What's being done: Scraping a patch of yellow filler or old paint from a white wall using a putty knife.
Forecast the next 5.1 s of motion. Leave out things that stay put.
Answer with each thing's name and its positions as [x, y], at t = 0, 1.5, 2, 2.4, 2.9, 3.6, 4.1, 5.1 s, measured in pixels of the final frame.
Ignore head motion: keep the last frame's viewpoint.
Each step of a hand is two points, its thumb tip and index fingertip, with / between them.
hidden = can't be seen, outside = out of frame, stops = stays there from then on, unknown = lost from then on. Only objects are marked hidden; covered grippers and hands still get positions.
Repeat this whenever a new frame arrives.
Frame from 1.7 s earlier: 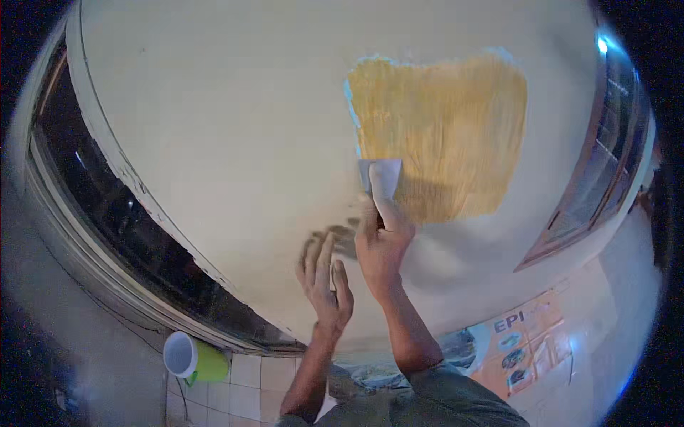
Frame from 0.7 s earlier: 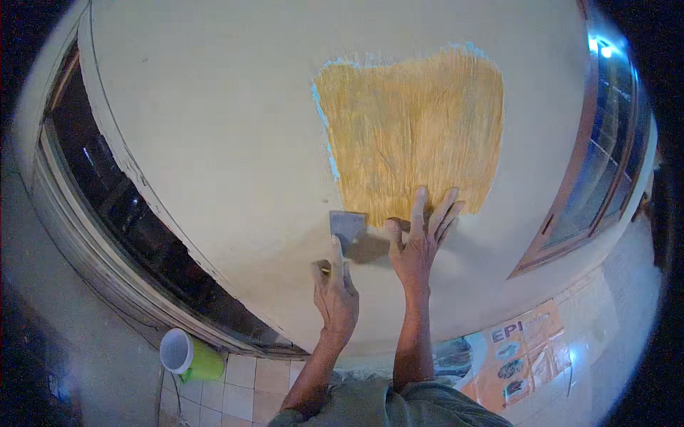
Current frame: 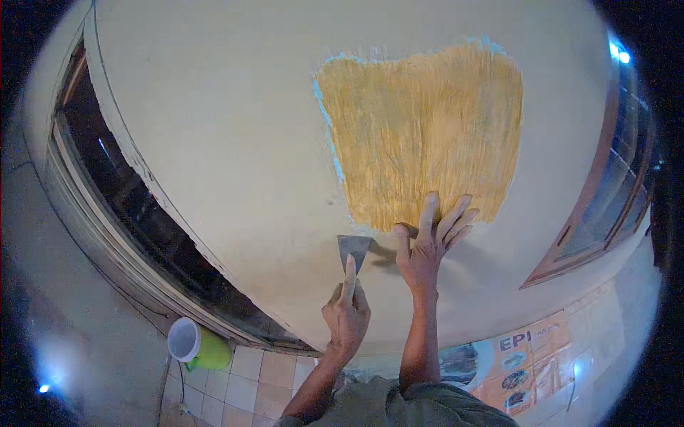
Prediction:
metal putty knife: [353, 258] [333, 240] [325, 215] [322, 220] [315, 184] [313, 179] [301, 168] [294, 101]
left hand: [356, 286]/[348, 260] [338, 263]/[329, 230] [329, 247]/[321, 216] [327, 254]/[319, 220] [323, 228]/[313, 187] [314, 211]/[304, 169] [305, 206]/[297, 162] [295, 151]/[293, 99]

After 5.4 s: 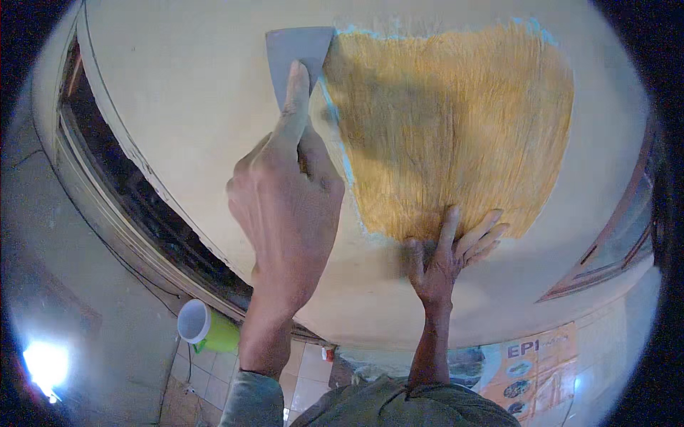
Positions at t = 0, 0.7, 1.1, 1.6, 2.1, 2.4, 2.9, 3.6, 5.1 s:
metal putty knife: [299, 80] [294, 97] [301, 103] [330, 225] [343, 249] [332, 215] [346, 230] [367, 271] [399, 266]
left hand: [299, 147]/[293, 85] [299, 161]/[295, 102] [306, 159]/[298, 100] [334, 257]/[325, 218] [345, 277]/[340, 244] [337, 258]/[329, 217] [351, 273]/[344, 234] [367, 295]/[365, 263] [391, 293]/[397, 262]
right hand: [412, 241]/[454, 207] [413, 239]/[455, 206] [411, 239]/[453, 206] [410, 239]/[452, 206] [407, 241]/[445, 208] [411, 241]/[457, 207] [412, 243]/[459, 209] [423, 241]/[458, 205] [431, 254]/[454, 210]

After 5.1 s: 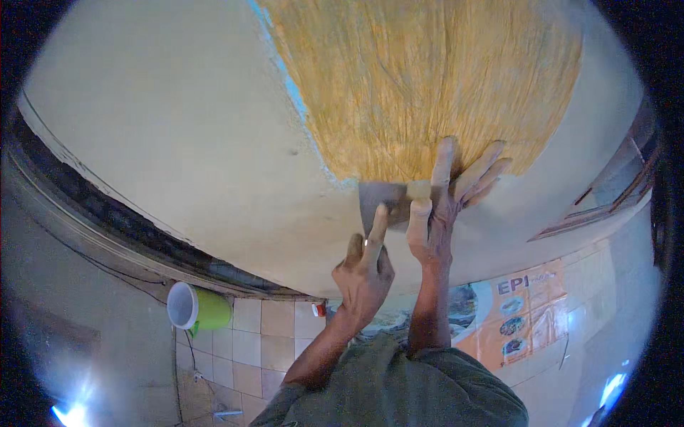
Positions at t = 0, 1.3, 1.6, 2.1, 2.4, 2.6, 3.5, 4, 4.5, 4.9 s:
metal putty knife: [379, 212] [349, 222] [349, 221] [347, 207] [335, 170] [349, 218] [340, 194] [345, 197] [349, 204] [360, 225]
left hand: [374, 245]/[377, 209] [353, 249]/[347, 215] [349, 248]/[345, 213] [345, 240]/[344, 200] [336, 221]/[333, 174] [346, 249]/[344, 212] [343, 241]/[339, 198] [347, 241]/[342, 198] [349, 243]/[348, 205] [357, 265]/[356, 224]
right hand: [421, 197]/[443, 141] [406, 193]/[436, 146] [409, 197]/[450, 140] unknown

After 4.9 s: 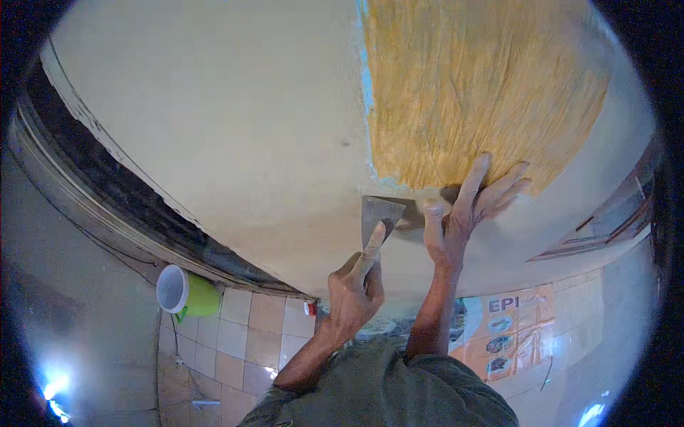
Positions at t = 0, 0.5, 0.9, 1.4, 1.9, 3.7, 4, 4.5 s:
metal putty knife: [378, 226] [374, 202] [370, 182] [358, 188] [376, 186] [412, 200] [409, 206] [409, 193]
left hand: [369, 266]/[376, 224] [368, 237]/[372, 199] [368, 222]/[371, 181] [361, 226]/[362, 191] [374, 226]/[376, 190] [354, 155]/[336, 109] stops

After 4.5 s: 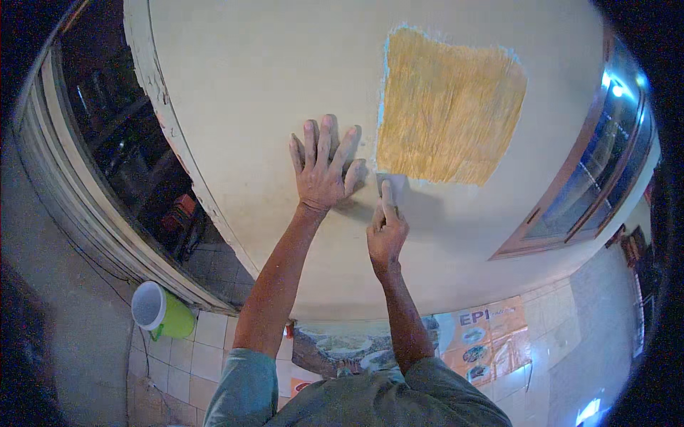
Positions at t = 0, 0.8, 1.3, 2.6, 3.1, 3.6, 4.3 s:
metal putty knife: [390, 193] [388, 196] [385, 212] [391, 194] [389, 217] [383, 209] [379, 210]
right hand: [378, 213]/[385, 187] [376, 215]/[384, 188] [373, 224]/[383, 199] [380, 210]/[386, 188] [377, 230]/[383, 210] [370, 219]/[378, 193] [367, 226]/[377, 197]

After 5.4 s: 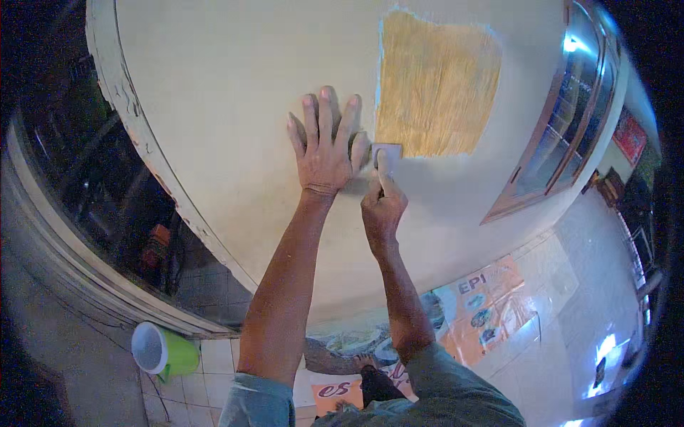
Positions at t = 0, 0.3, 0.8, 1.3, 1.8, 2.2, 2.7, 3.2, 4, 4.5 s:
metal putty knife: [385, 163] [382, 170] [387, 153] [384, 171] [383, 173] [383, 181] [384, 174] [385, 171] [387, 190] [392, 148]
right hand: [378, 182]/[382, 160] [376, 187]/[379, 165] [378, 171]/[381, 149] [377, 186]/[380, 161] [377, 186]/[380, 160] [376, 189]/[381, 164] [378, 189]/[380, 166] [376, 184]/[379, 163] [379, 209]/[380, 189] [380, 176]/[382, 151]

